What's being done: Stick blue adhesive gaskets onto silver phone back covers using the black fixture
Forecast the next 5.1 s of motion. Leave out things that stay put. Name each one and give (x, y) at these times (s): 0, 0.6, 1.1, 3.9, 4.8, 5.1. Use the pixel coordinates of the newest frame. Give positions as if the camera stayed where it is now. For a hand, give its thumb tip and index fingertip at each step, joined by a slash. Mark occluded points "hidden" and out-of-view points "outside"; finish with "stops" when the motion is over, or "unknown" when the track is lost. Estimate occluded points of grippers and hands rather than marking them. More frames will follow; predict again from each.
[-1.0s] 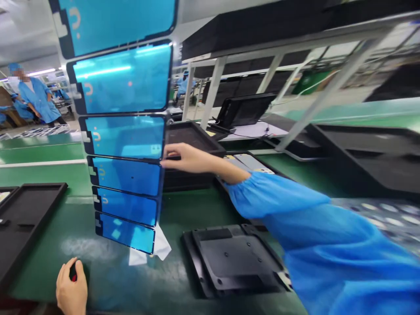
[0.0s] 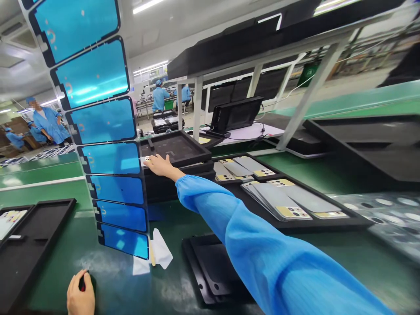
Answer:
blue adhesive gasket: (123, 241) (123, 241) (123, 241) (240, 255) (245, 265) (244, 264)
left hand: (83, 275)/(85, 273) (84, 274)/(86, 273) (84, 274)/(85, 273) outside/(224, 305) (237, 286)/(230, 261) (234, 282)/(231, 261)
right hand: (145, 166)/(146, 160) (178, 169)/(177, 162) (203, 161)/(208, 152) (249, 259)/(278, 232) (325, 292)/(316, 282) (323, 293)/(311, 284)

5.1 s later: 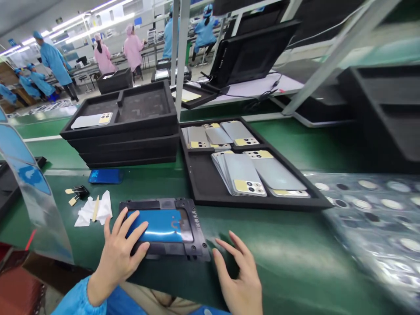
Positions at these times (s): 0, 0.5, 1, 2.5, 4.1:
stack of phone back covers: (240, 173) (240, 173) (226, 162) (251, 160) (273, 242)
left hand: (140, 239)/(146, 223) (107, 241)/(97, 222) (107, 230)/(101, 215) (111, 223)/(108, 216) (314, 291)/(267, 235)
right hand: (216, 251)/(214, 243) (255, 223)/(249, 216) (219, 171)/(225, 162) (239, 155)/(242, 147) (254, 237)/(251, 229)

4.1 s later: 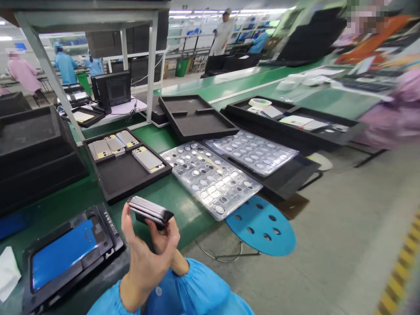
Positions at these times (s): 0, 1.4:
stack of phone back covers: (151, 214) (152, 238)
left hand: (167, 232)/(126, 215) (167, 241)/(135, 202)
right hand: (147, 217)/(147, 212) (160, 273)/(156, 241)

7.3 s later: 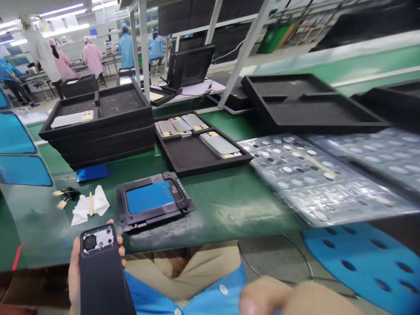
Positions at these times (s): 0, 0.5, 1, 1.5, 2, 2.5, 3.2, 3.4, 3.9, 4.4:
stack of phone back covers: (104, 276) (110, 219) (141, 168) (139, 165) (137, 165) (137, 169) (138, 169) (139, 169) (139, 170) (143, 177)
left hand: (89, 243)/(109, 229) (82, 165)/(116, 161) (129, 121)/(164, 128) (140, 128)/(162, 139) (140, 130)/(161, 146) (141, 130)/(157, 145) (142, 130)/(162, 144) (142, 131)/(161, 143) (143, 131)/(164, 140) (133, 140)/(155, 147)

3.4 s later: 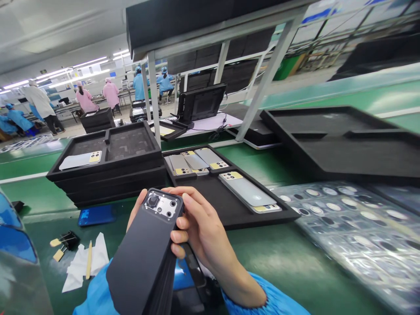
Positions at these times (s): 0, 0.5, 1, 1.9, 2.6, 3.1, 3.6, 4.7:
stack of phone back covers: (144, 254) (146, 254) (151, 260) (151, 258) (160, 305) outside outside outside
left hand: (152, 190)/(175, 212) (152, 191)/(178, 205) (141, 197)/(167, 208) (142, 197)/(174, 206) (127, 233)/(207, 306) outside outside outside
right hand: (180, 191)/(168, 197) (180, 190)/(170, 195) (168, 194)/(163, 201) (170, 193)/(164, 201) (195, 241)/(181, 251) unknown

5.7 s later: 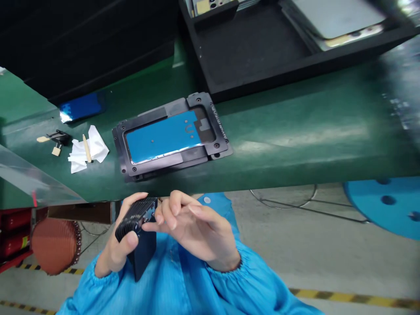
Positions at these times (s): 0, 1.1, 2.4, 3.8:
stack of phone back covers: (139, 234) (163, 236) (181, 226) (148, 247)
silver phone back cover: hidden hidden (185, 225) (249, 238)
left hand: (131, 232)/(141, 197) (154, 238)/(155, 195) (158, 204)/(161, 177) (136, 187)/(165, 179)
right hand: (193, 206)/(180, 215) (253, 230)/(235, 243) (186, 271)/(192, 206) (281, 314)/(219, 225)

